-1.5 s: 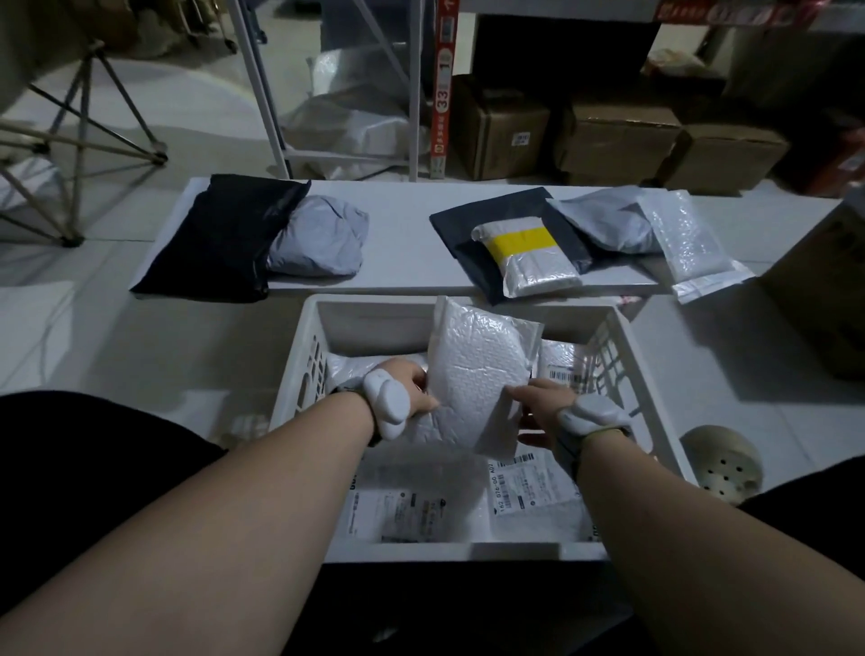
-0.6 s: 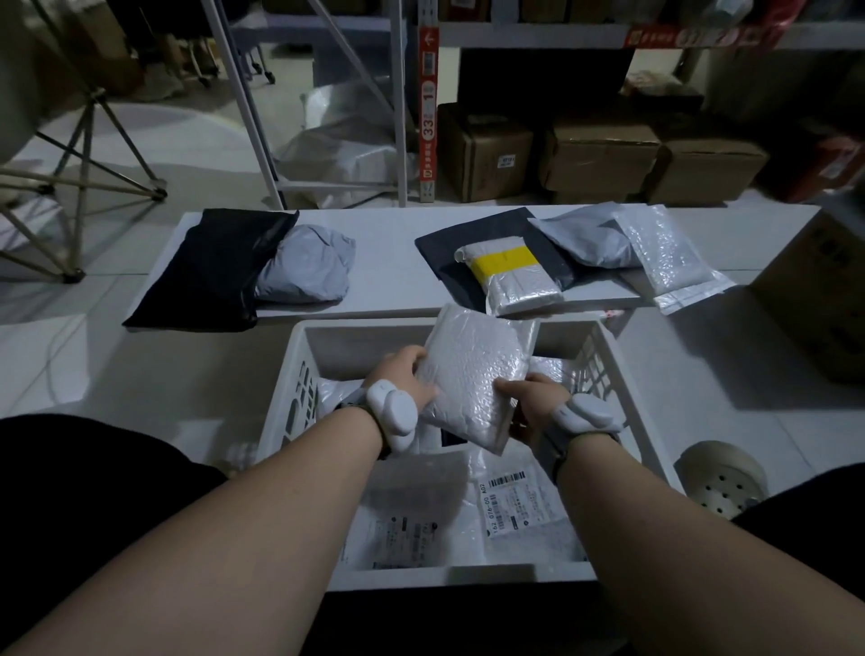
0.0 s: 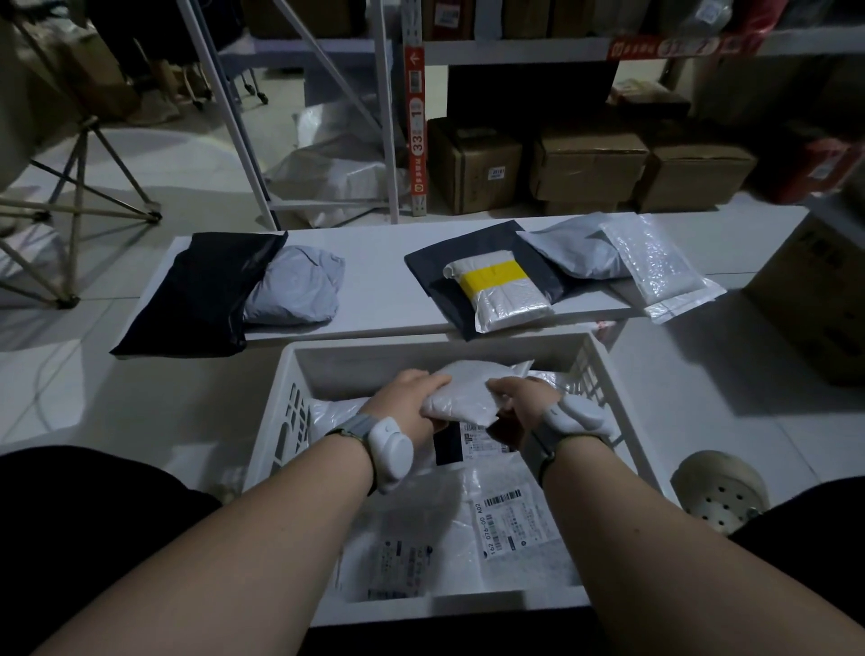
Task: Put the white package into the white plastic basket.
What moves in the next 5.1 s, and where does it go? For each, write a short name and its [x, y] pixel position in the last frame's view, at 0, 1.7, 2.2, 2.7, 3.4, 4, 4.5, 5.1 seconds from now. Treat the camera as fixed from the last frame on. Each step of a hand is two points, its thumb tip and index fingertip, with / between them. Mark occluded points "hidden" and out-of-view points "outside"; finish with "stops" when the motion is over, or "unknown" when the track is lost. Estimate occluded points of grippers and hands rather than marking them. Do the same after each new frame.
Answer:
white bubble mailer: [470, 391] [469, 467] [516, 504] [529, 520] [530, 540] [523, 532] stops
left hand: [441, 416]/[450, 372] [410, 429]/[407, 452] [449, 482]/[448, 492] [451, 487]/[456, 482] [461, 499]/[471, 494] [414, 401]/[424, 395] [296, 323]/[306, 326] [193, 289]/[202, 286]
right hand: [481, 380]/[494, 388] [508, 436]/[512, 438] unknown

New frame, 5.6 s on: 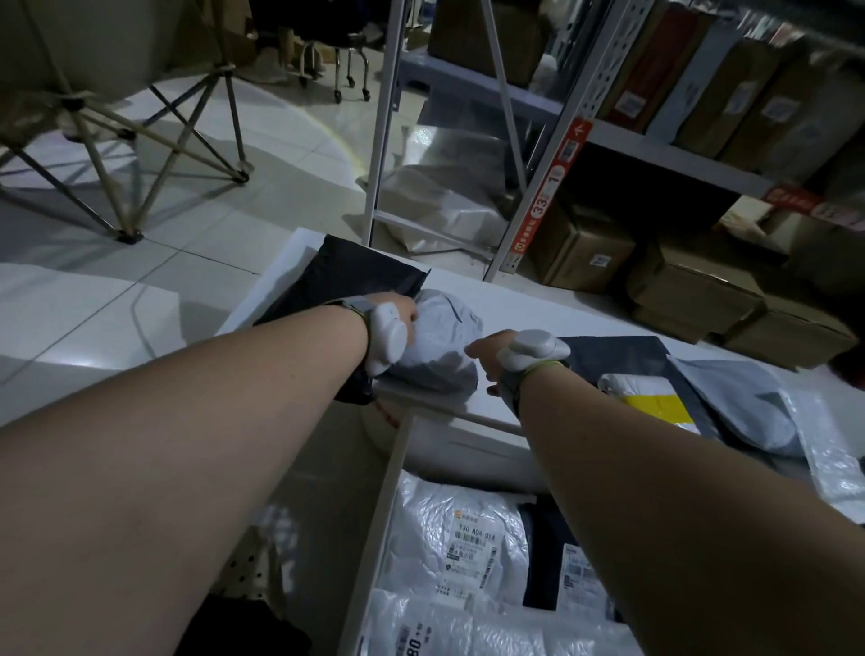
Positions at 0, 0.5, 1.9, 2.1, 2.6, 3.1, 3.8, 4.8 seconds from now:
crumpled grey-white package: [439, 341] [435, 340] [567, 414] [584, 461] [611, 510] [577, 539] [573, 584] [570, 565]
left hand: [406, 330]/[407, 321] [406, 329]/[399, 326] [543, 478]/[569, 385] [571, 500]/[588, 438] [632, 505]/[625, 519] [575, 490]/[548, 538] [536, 487]/[511, 509] [574, 602]/[566, 568]

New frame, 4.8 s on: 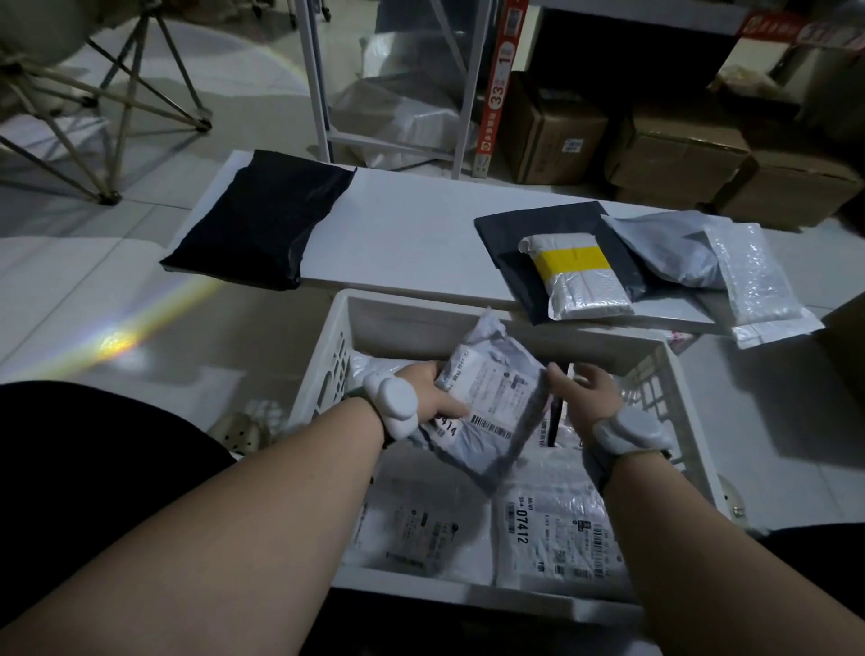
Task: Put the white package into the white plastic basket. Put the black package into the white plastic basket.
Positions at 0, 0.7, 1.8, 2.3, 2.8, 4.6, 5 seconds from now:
crumpled grey-white package: [489, 399] [575, 399] [604, 391] [597, 392] [594, 391] hidden hidden
left hand: [467, 411]/[469, 391] [532, 400]/[521, 412] [497, 407]/[493, 392] [466, 428]/[458, 405] [465, 415]/[459, 399] [247, 218]/[235, 213] unknown
right hand: [536, 360]/[555, 367] [597, 389]/[605, 392] [570, 418]/[559, 386] [581, 422]/[566, 391] [578, 425]/[566, 396] [328, 251]/[345, 255] [281, 232]/[301, 247]

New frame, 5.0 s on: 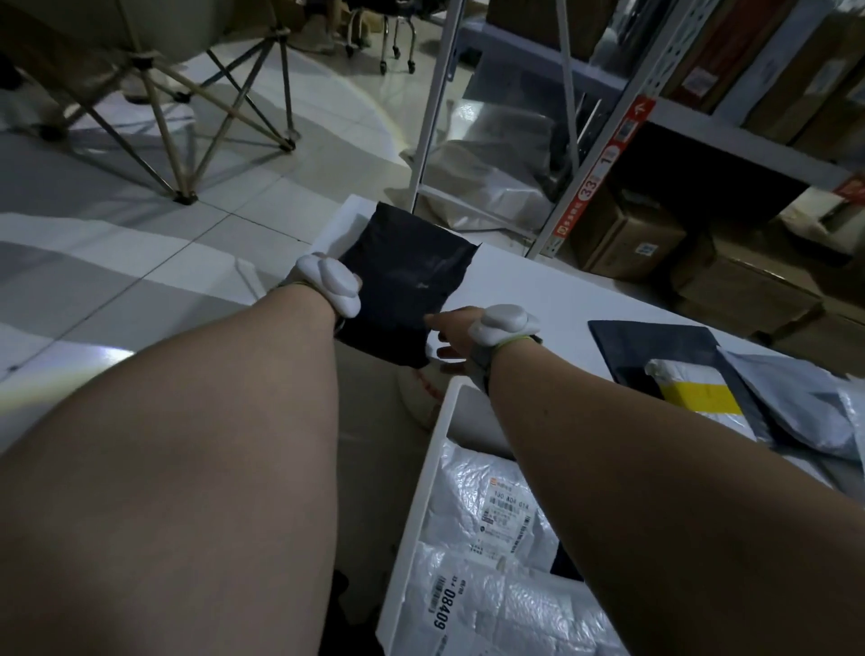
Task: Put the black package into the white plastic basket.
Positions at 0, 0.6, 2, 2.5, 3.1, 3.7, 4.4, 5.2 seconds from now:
black plastic package: [414, 296] [424, 316] [679, 456] [686, 535] [709, 503] [738, 493] [696, 477] [674, 508]
right hand: [424, 308]/[429, 322] [458, 325]/[463, 352] [733, 513]/[684, 492] [730, 548]/[695, 541] [726, 522]/[722, 500] [764, 501]/[746, 483] [778, 506]/[752, 490] [735, 533]/[695, 509]

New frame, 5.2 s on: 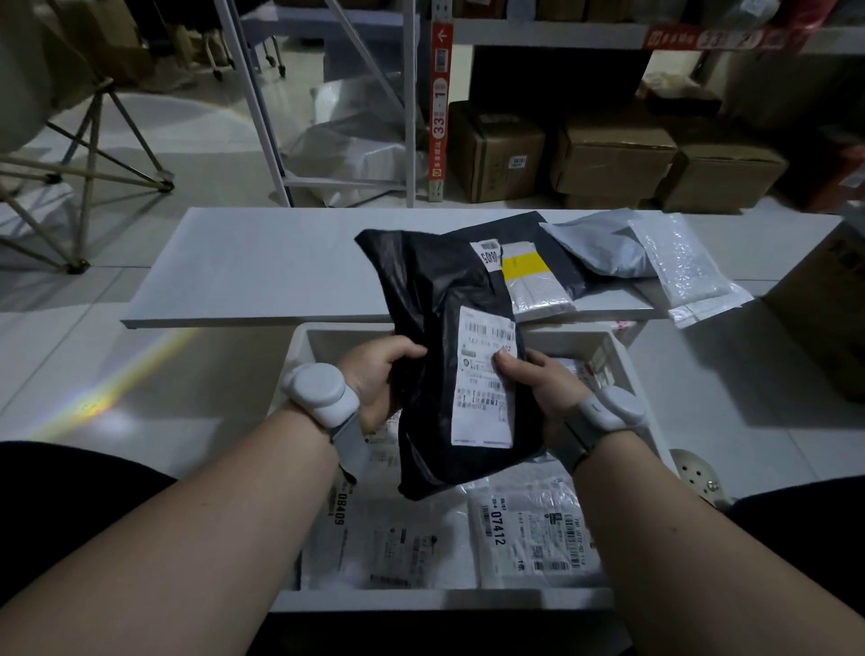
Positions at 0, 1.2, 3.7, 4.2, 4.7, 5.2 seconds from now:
black plastic package: [453, 358] [456, 420] [397, 518] [401, 522] [410, 524] [412, 521]
left hand: [426, 352]/[447, 349] [389, 315]/[365, 315] [338, 430]/[323, 444] [389, 445]/[380, 424] [383, 524]/[387, 477] [380, 494]/[381, 465]
right hand: [485, 357]/[485, 356] [466, 411]/[476, 389] [479, 466]/[468, 436] [453, 464]/[480, 431] [449, 484]/[459, 451] [450, 483]/[458, 451]

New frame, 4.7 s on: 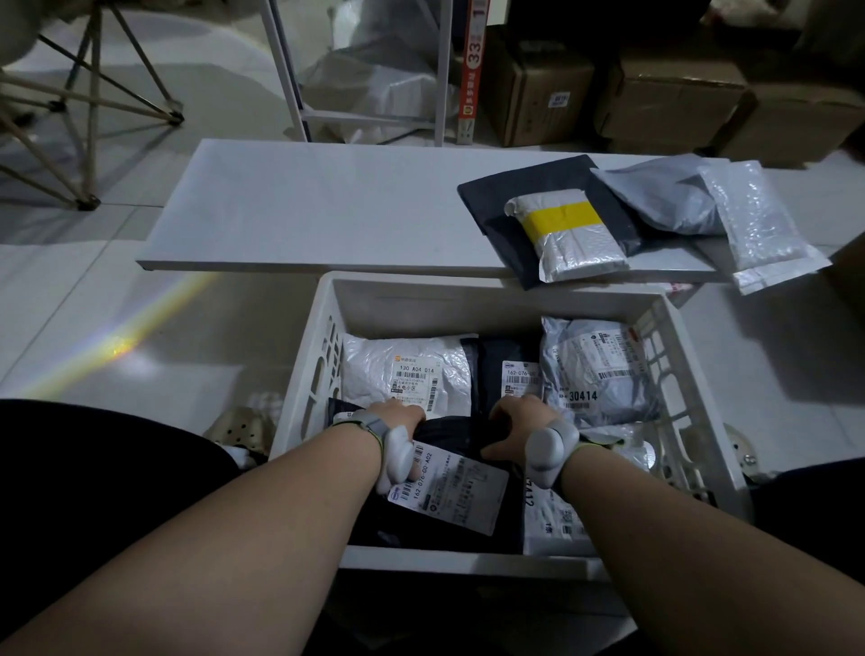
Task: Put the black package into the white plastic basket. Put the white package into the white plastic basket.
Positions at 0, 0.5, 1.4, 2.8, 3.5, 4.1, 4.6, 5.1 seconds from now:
white package with yellow tape: [566, 233] [566, 233] [566, 233] [533, 277] [498, 377] [492, 367] [512, 360] [502, 378]
left hand: [412, 484]/[415, 436] [409, 453]/[409, 423] [512, 254]/[518, 261] [504, 300]/[517, 284] [494, 363]/[484, 361] [482, 366]/[466, 350] [492, 381]/[490, 351] [437, 347]/[458, 325]
right hand: [481, 447]/[490, 413] [481, 446]/[489, 413] [611, 266]/[611, 257] [571, 242]/[561, 261] [532, 349]/[529, 366] [551, 344]/[545, 360] [577, 322]/[539, 366] [550, 378]/[546, 379]

